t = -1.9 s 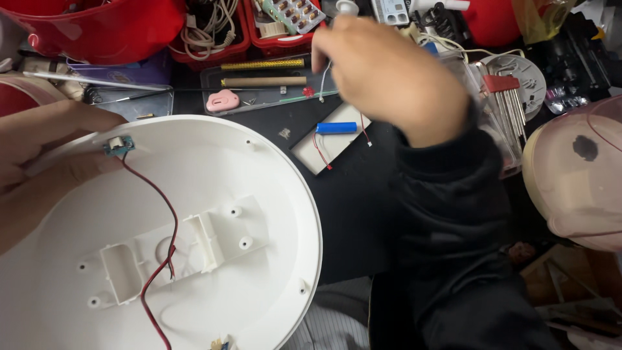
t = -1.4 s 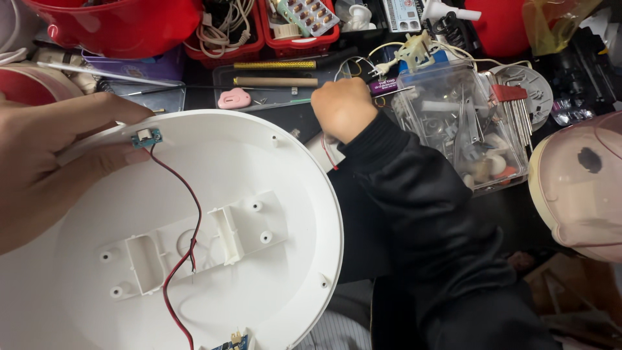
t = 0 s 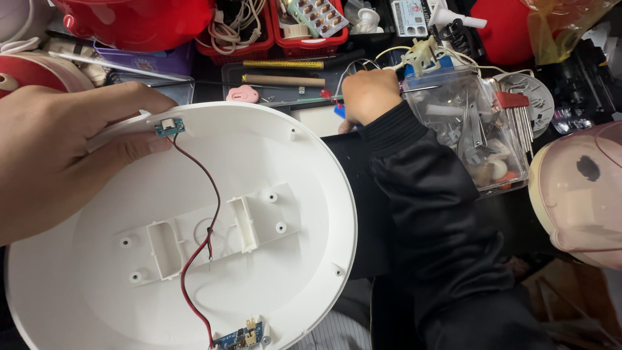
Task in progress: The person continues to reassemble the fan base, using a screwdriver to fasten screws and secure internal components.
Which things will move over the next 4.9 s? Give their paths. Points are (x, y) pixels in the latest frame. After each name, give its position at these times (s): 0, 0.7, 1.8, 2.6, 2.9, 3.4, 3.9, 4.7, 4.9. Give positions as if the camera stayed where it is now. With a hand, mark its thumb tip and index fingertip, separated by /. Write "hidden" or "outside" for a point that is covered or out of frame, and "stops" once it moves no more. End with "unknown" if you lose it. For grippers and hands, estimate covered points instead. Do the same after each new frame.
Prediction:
white oval fan base housing: (185, 233) (202, 240) (287, 245) (286, 246) (291, 246) (292, 242) (293, 238) (287, 242) (288, 243)
red and black screwdriver: hidden hidden (402, 110) (312, 123) (315, 122) (430, 61) (426, 71) (427, 49) (426, 52)
left hand: (161, 135)/(167, 125) (166, 146)/(177, 108) (257, 146)/(247, 127) (255, 142)/(247, 132) (257, 143)/(235, 136) (256, 141)/(249, 120) (233, 137)/(245, 118) (251, 135)/(239, 114) (250, 131)/(236, 112)
right hand: (339, 134)/(360, 105) (345, 117)/(346, 112) (338, 87)/(344, 97) (233, 117)/(240, 132) (248, 117)/(239, 126) (296, 98)/(304, 148) (300, 99)/(302, 153) (272, 115)/(281, 122) (277, 114)/(288, 126)

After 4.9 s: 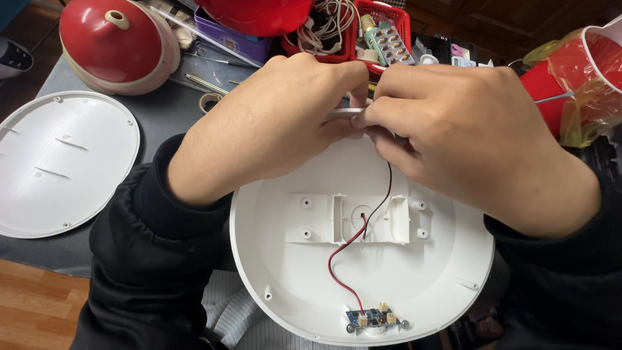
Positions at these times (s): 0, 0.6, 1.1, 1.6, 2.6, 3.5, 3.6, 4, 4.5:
red and black screwdriver: (540, 101) (421, 113) (427, 123) (426, 124) (433, 143) (568, 124) (557, 122) (507, 113) (509, 111)
left hand: (359, 123)/(353, 105) (346, 125)/(347, 95) (355, 127)/(359, 96) (355, 125)/(359, 99) (361, 127)/(354, 122) (350, 126)/(351, 127) stops
right hand: (384, 116)/(391, 128) (380, 106)/(373, 104) (381, 117)/(376, 114) (373, 119)/(369, 116) (390, 131)/(387, 121) (592, 141)/(537, 46) unknown

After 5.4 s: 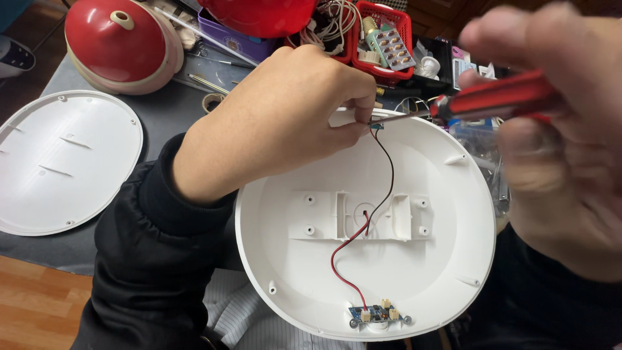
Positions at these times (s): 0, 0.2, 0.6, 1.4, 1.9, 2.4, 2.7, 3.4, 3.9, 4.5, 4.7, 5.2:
red and black screwdriver: (476, 102) (471, 107) (476, 56) (460, 55) (466, 57) (474, 69) (469, 61) (473, 78) (476, 84) (472, 81) (464, 92) (465, 84)
right hand: (529, 125)/(506, 43) (511, 131)/(534, 32) (523, 57)/outside (495, 51)/outside (505, 50)/outside (527, 53)/(529, 7) (518, 56)/outside (523, 76)/outside (509, 82)/(537, 16) (520, 84)/(536, 8) (492, 85)/(510, 44) (481, 87)/(524, 15)

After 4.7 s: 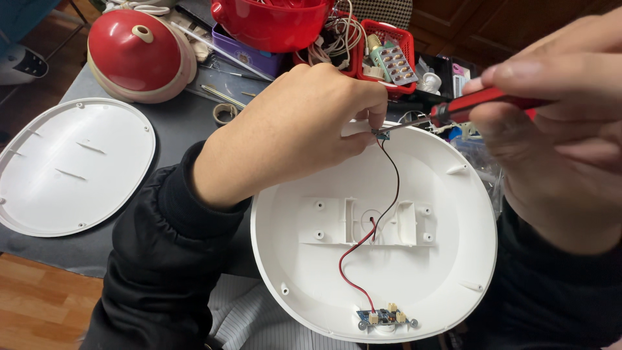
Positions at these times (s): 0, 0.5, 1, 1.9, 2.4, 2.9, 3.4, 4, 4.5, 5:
red and black screwdriver: (466, 107) (468, 100) (471, 97) (459, 95) (465, 107) (461, 94) (460, 93) (465, 100) (462, 88) (458, 92)
left hand: (361, 135)/(363, 126) (364, 136)/(364, 126) (355, 134)/(363, 126) (355, 133)/(364, 123) (356, 132)/(365, 122) (353, 132)/(363, 122) (353, 130)/(364, 122) (353, 129)/(364, 121) (351, 128)/(362, 121) (349, 123)/(361, 118)
right hand: (492, 101)/(508, 65) (482, 103)/(520, 40) (511, 106)/(525, 23) (497, 102)/(512, 25) (496, 108)/(505, 45) (502, 97)/(497, 32) (495, 81)/(497, 38) (484, 103)/(488, 49) (497, 86)/(499, 2) (476, 84)/(492, 37)

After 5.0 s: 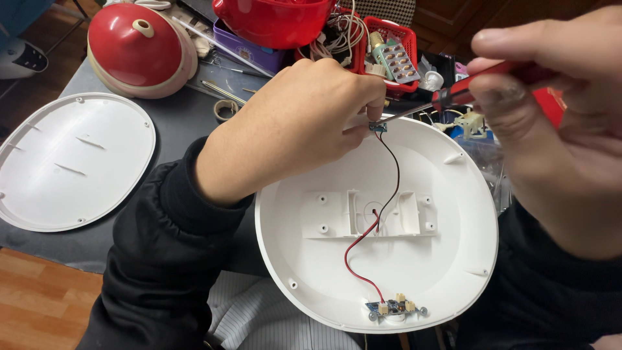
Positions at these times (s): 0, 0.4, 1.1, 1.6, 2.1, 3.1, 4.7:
white oval fan base housing: (376, 221) (377, 220) (377, 222) (376, 222) (376, 221) (383, 219) (358, 179)
left hand: (352, 121)/(364, 117) (353, 123)/(363, 116) (354, 125)/(363, 118) (353, 128)/(364, 117) (353, 125)/(364, 116) (366, 129)/(372, 116) (311, 96)/(367, 79)
right hand: (484, 82)/(501, 34) (505, 89)/(500, 9) (488, 68)/(494, 5) (468, 73)/(490, 19) (455, 85)/(488, 38) unknown

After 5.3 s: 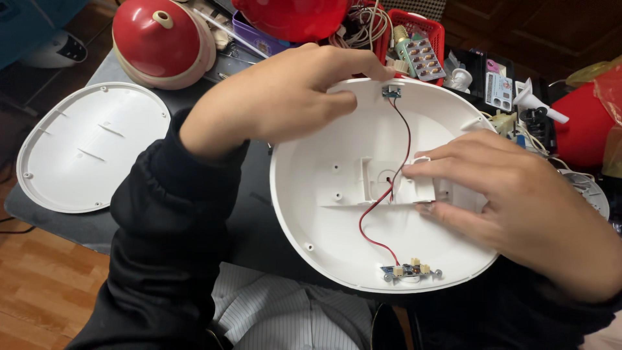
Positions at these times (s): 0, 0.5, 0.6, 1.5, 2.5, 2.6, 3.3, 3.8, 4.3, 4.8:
white oval fan base housing: (387, 185) (391, 187) (390, 187) (407, 185) (401, 185) stops
left hand: (343, 95)/(390, 80) (279, 92)/(268, 103) (261, 107)/(264, 112) (266, 129)/(268, 111) (335, 43)/(332, 32) (363, 65)/(358, 53) (340, 158)/(379, 160) (342, 157)/(380, 155) (338, 152)/(382, 153) (336, 155)/(379, 161)
right hand: (422, 210)/(405, 177) (422, 222)/(408, 180) (421, 220)/(408, 183) (441, 213)/(423, 178) (428, 214)/(415, 181) (428, 216)/(415, 182) (429, 215)/(416, 179) (428, 214)/(416, 178) (427, 213)/(417, 177) (436, 229)/(425, 177)

